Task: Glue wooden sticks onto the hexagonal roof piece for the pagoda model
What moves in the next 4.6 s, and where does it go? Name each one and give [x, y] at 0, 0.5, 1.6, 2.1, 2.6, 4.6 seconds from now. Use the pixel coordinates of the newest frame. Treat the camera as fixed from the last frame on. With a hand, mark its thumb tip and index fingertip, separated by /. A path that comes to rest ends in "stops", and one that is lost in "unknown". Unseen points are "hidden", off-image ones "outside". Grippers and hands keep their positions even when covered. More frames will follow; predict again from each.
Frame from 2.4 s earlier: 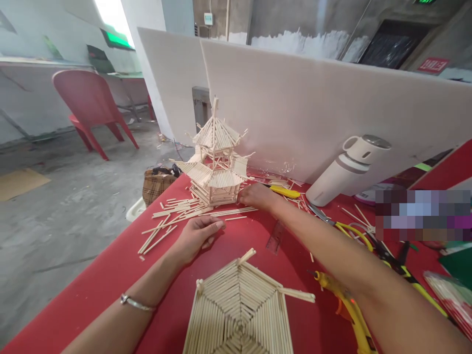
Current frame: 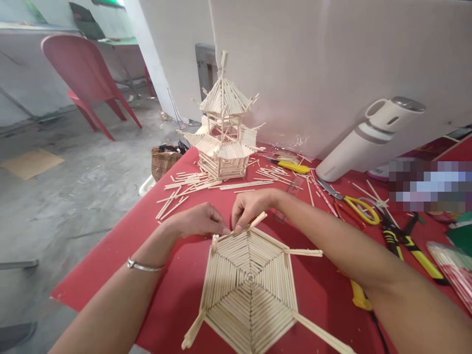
right hand: [239, 236]/[235, 234] [238, 237]/[234, 235] [241, 233]/[239, 232] [240, 233]/[236, 234] [239, 233]/[233, 235] [230, 216]/[233, 220]

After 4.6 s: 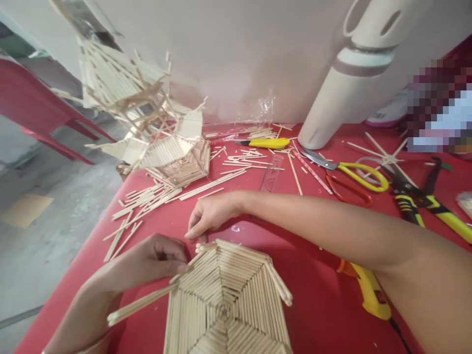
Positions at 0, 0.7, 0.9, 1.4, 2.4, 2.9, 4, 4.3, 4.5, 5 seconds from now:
yellow hot glue gun: [365, 282] [365, 282] [365, 282] [365, 282] [365, 282] hidden [177, 219] [176, 226] [172, 229] [174, 230]
left hand: [188, 269]/[178, 280] [185, 279]/[181, 284] [184, 281]/[176, 287] [187, 276]/[184, 281] [189, 270]/[174, 278] [181, 292]/[172, 288] [180, 287]/[170, 289] stops
right hand: [185, 243]/[193, 245] [175, 250]/[193, 254] [173, 251]/[192, 254] [181, 247]/[193, 250] [312, 221]/[326, 230] unknown

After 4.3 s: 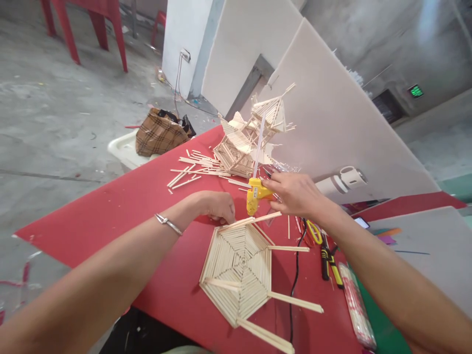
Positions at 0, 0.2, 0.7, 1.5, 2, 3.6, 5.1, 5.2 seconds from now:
yellow hot glue gun: [257, 193] [256, 193] [254, 194] [254, 194] [255, 193] [263, 179] [242, 189] [242, 189]
short wooden stick: hidden hidden hidden hidden hidden [229, 196] [233, 185] [233, 185]
left hand: [233, 228]/[226, 225] [232, 228]/[226, 225] [231, 227]/[227, 225] [232, 228]/[226, 226] [232, 227]/[226, 225] [229, 200]/[220, 201] [231, 190]/[224, 193] [231, 190]/[224, 193]
right hand: [273, 199]/[267, 189] [272, 198]/[266, 189] [271, 196]/[263, 188] [272, 194]/[263, 187] [273, 194]/[264, 187] [276, 198]/[268, 178] [258, 194]/[254, 193] [258, 194]/[255, 194]

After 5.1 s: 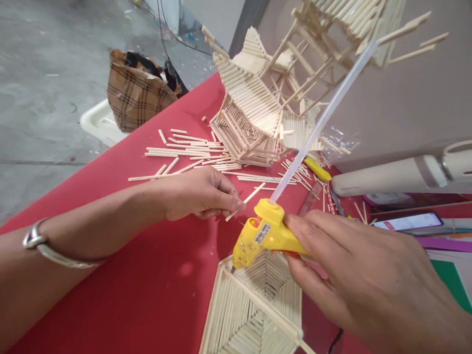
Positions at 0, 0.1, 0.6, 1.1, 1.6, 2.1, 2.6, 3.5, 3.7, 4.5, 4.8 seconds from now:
yellow hot glue gun: [267, 232] [267, 232] [273, 233] [278, 234] [466, 259] [333, 276] stops
short wooden stick: [246, 202] [246, 202] [246, 202] [246, 201] [243, 206] [251, 238] [255, 244] [256, 244] stops
left hand: [241, 211]/[230, 220] [242, 211]/[229, 220] [242, 214]/[230, 220] [244, 214]/[229, 219] [247, 219]/[235, 222] [251, 259]/[241, 257] [251, 266]/[244, 264] [256, 269]/[246, 264] [261, 268]/[249, 265] [265, 266]/[254, 266] [265, 268]/[251, 265]
right hand: [303, 245]/[290, 228] [304, 246]/[292, 230] [314, 250]/[298, 230] [316, 254]/[301, 226] [451, 288]/[454, 268] [334, 290]/[334, 276] [371, 266]/[352, 248] [311, 238]/[294, 230] [312, 244]/[294, 238] [321, 245]/[305, 244] [323, 248]/[304, 243]

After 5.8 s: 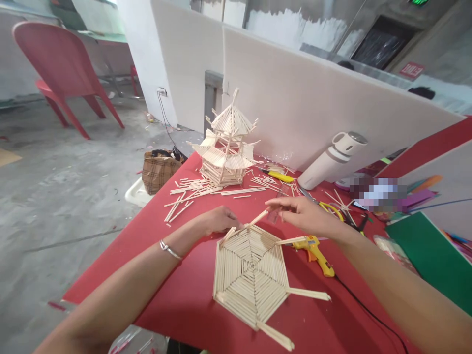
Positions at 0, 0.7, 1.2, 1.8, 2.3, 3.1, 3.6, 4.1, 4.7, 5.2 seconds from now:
left hand: [247, 229]/[232, 232] [247, 231]/[235, 234] [247, 231]/[239, 234] [235, 224]/[228, 230] [227, 221]/[224, 220] [226, 217]/[223, 214] [238, 208]/[231, 209] [255, 221]/[250, 221] [190, 218]/[182, 214] [204, 308]/[199, 271]
right hand: [280, 216]/[264, 206] [274, 222]/[257, 209] [275, 223]/[257, 210] [297, 217]/[279, 206] [340, 243]/[323, 232] [333, 245]/[319, 235] [276, 201]/[268, 199] [271, 203]/[262, 201] [304, 211]/[293, 209] [311, 298]/[294, 271]

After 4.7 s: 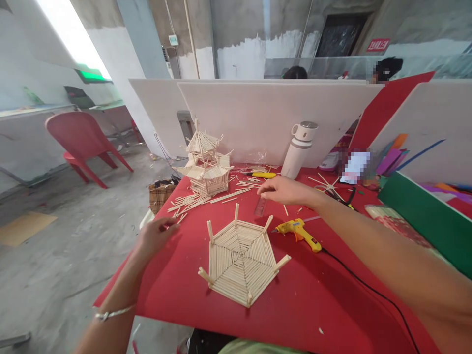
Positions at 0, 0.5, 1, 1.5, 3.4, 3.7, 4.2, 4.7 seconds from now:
hexagonal wooden stick piece with posts: [241, 255] [242, 256] [230, 254] [229, 256] [227, 252] stops
short wooden stick: hidden hidden hidden hidden hidden [218, 202] [209, 220] [212, 225]
left hand: [181, 227]/[177, 225] [191, 288]/[192, 266] [189, 279]/[181, 252] [180, 274]/[179, 266] [215, 201]/[216, 205] [217, 200]/[218, 208] [208, 221]/[202, 227] [212, 229]/[210, 232]
right hand: [266, 197]/[259, 198] [292, 271]/[278, 253] [286, 295]/[268, 267] [275, 272]/[266, 242] unknown

